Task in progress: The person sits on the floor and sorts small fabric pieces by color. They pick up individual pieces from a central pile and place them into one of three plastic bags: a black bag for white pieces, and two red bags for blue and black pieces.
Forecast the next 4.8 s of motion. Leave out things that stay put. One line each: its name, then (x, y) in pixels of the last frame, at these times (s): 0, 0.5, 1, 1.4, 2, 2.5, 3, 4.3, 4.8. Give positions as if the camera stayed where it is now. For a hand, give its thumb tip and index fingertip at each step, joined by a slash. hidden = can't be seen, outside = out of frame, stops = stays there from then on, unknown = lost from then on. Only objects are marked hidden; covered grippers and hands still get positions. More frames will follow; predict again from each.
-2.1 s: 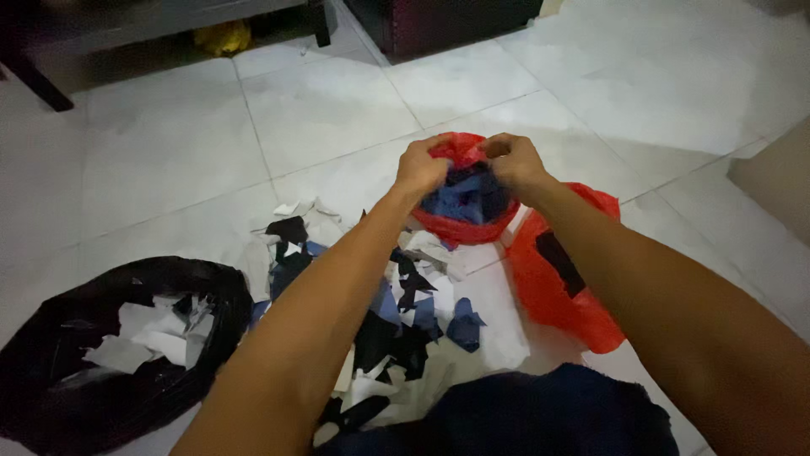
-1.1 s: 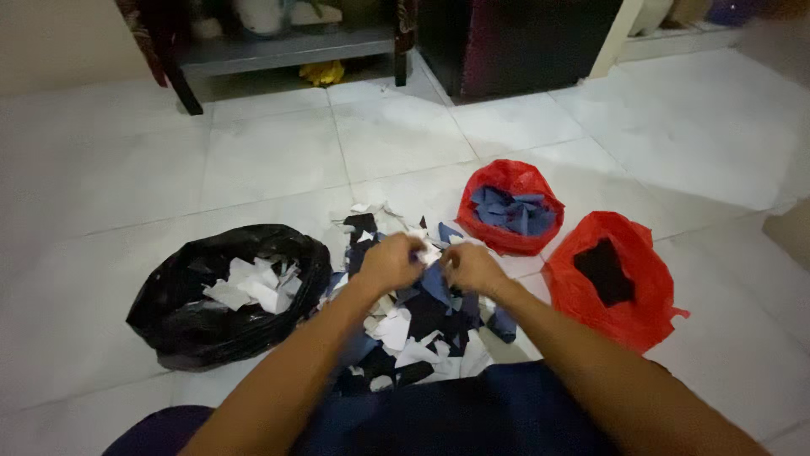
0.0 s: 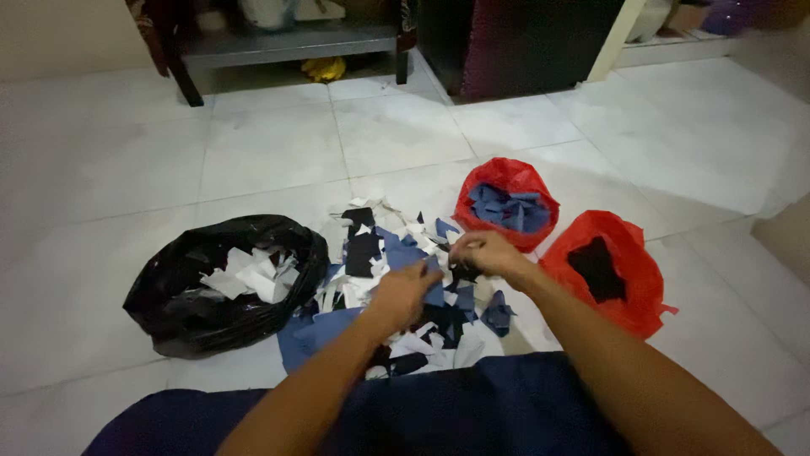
bunch of black fabric scraps: (463, 269) (451, 280) (455, 260) (428, 303) (467, 241) (480, 270) (463, 259) (463, 258) (472, 262)
small bunch of black fabric scraps: hidden (408, 259) (386, 259) (382, 243) (380, 218) (393, 222) (406, 226) (401, 232) (407, 236)
left hand: (420, 294)/(443, 272) (393, 263)/(382, 243) (377, 272)/(379, 248) (385, 244)/(375, 240) (382, 222)/(384, 208) (443, 287)/(435, 274) (422, 225)/(416, 221) (406, 239)/(398, 235) (414, 238)/(411, 230)
right hand: (460, 257)/(458, 259) (437, 289)/(441, 284) (444, 261)/(442, 243) (420, 324)/(425, 303) (469, 226)/(463, 216) (468, 243)/(469, 246) (462, 264)/(456, 255) (465, 255)/(471, 258) (465, 263)/(469, 249)

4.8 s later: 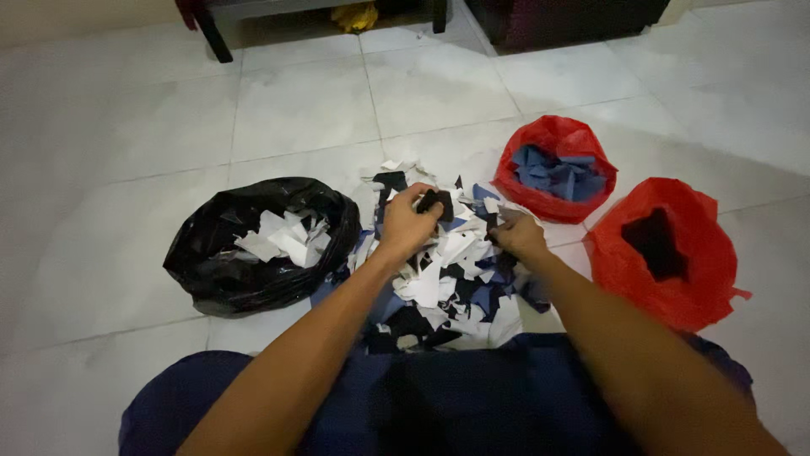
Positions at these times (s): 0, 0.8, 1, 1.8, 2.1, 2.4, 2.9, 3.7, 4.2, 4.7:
bunch of black fabric scraps: (499, 232) (521, 168) (546, 166) (676, 238) (646, 256) stops
small bunch of black fabric scraps: (434, 204) (466, 175) (503, 160) (680, 173) (628, 206) (582, 235) (582, 235) hidden hidden hidden
small white fabric scrap: hidden hidden hidden hidden hidden (671, 239) (671, 239) (639, 242) (659, 207) (544, 184)
left hand: (441, 206)/(437, 197) (468, 162)/(464, 166) (514, 159)/(505, 162) (734, 161)/(687, 174) (693, 163)/(663, 180) (612, 192)/(597, 201) (562, 262)/(553, 235) (657, 301)/(642, 292) (638, 261)/(635, 252) (534, 185)/(530, 168)
right hand: (492, 233)/(497, 218) (540, 146)/(546, 150) (564, 134)/(566, 138) (727, 210)/(708, 203) (732, 220)/(731, 196) (700, 215)/(681, 206) (681, 223)/(663, 212) (636, 244)/(626, 229) (664, 234)/(652, 212) (566, 201)/(545, 184)

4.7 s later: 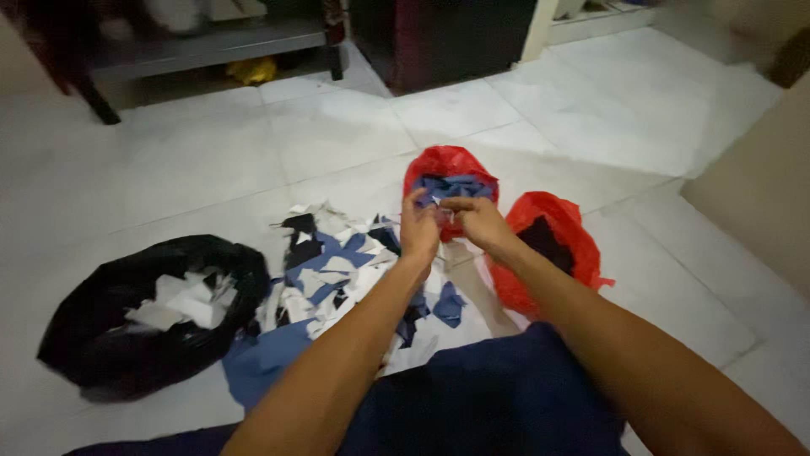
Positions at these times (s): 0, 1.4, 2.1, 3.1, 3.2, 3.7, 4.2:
small white fabric scrap: (438, 206) (217, 261) hidden hidden hidden hidden hidden
bunch of blue fabric scraps: hidden (263, 373) (263, 373) (309, 277) (313, 274) (347, 244) (308, 266)
left hand: (432, 208)/(426, 193) (202, 251)/(218, 254) (195, 307)/(203, 300) (274, 276)/(273, 266) (271, 268)/(275, 258) (289, 269)/(288, 265) (298, 232)/(298, 228)
right hand: (460, 218)/(441, 205) (230, 264)/(218, 253) (270, 332)/(260, 324) (328, 264)/(334, 255) (334, 259)/(344, 255) (348, 243)/(351, 233) (337, 221)/(333, 222)

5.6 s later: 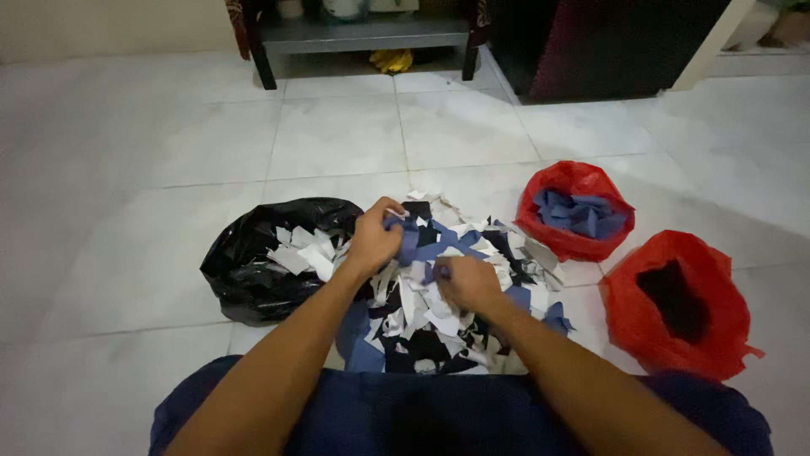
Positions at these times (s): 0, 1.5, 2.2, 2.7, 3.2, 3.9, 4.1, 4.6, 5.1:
bunch of blue fabric scraps: (408, 241) (443, 247) (479, 220) (483, 249) (451, 227) (493, 203) (528, 194) (584, 181) (574, 200)
left hand: (395, 225)/(398, 214) (435, 216)/(446, 213) (442, 197)/(442, 200) (453, 229)/(449, 227) (432, 200)/(428, 202) (461, 172)/(455, 177) (493, 162)/(488, 167) (563, 145)/(559, 150) (552, 175)/(550, 176)
right hand: (440, 283)/(440, 280) (448, 235)/(444, 229) (481, 194)/(480, 188) (480, 232)/(477, 225) (474, 228)/(472, 228) (526, 184)/(521, 198) (565, 175)/(557, 187) (609, 155)/(597, 167) (599, 197)/(594, 188)

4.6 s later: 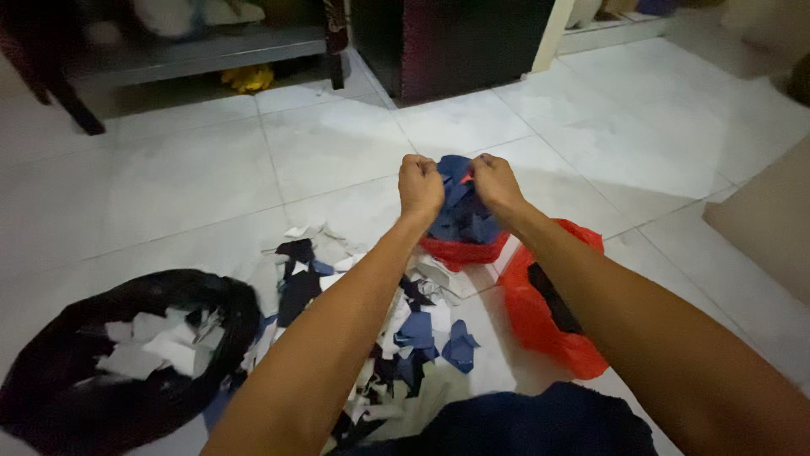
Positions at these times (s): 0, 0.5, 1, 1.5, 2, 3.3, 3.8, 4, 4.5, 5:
bunch of blue fabric scraps: (457, 193) (459, 208) (464, 209) (450, 214) (470, 224) stops
small bunch of blue fabric scraps: (459, 346) (459, 346) (459, 346) (459, 346) (459, 346) (420, 298) (412, 319) (417, 331) (398, 314) (389, 319)
left hand: (428, 158)/(427, 163) (431, 186)/(431, 187) (427, 211)/(417, 207) (423, 209)/(412, 199) (415, 257)/(414, 246) (400, 291)/(392, 291) (359, 280)/(368, 278) (352, 284)/(359, 284) (384, 323)/(383, 303) (380, 311)/(380, 306)
right hand: (473, 162)/(466, 176) (481, 201)/(476, 191) (459, 242)/(446, 231) (465, 228)/(458, 213) (439, 249)/(443, 241) (441, 296)/(441, 296) (428, 335)/(419, 319) (425, 357)/(425, 333) (398, 320)/(408, 317) (392, 309)/(412, 317)

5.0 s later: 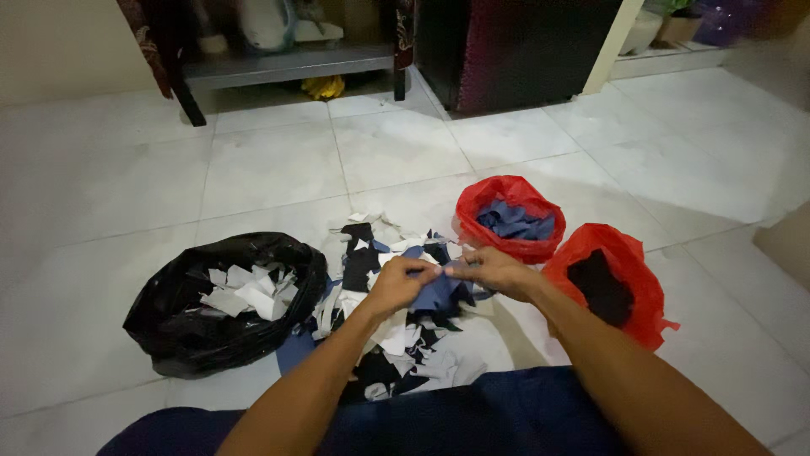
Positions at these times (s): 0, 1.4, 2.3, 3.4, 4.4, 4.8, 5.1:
small bunch of blue fabric scraps: (439, 291) (397, 243) (434, 269) (487, 209) (517, 216) stops
black fabric scrap: hidden (450, 311) (450, 311) (450, 311) (450, 311) (455, 298) (475, 250)
left hand: (438, 274)/(437, 272) (385, 228)/(390, 230) (402, 246)/(402, 246) (453, 199)/(454, 203) (450, 256)/(449, 250) (427, 271)/(434, 260) (434, 285)/(447, 272)
right hand: (449, 274)/(463, 285) (457, 262)/(454, 266) (462, 267)/(462, 265) (515, 190)/(518, 191) (490, 280)/(483, 274) (469, 288)/(472, 289) (494, 246)/(498, 243)

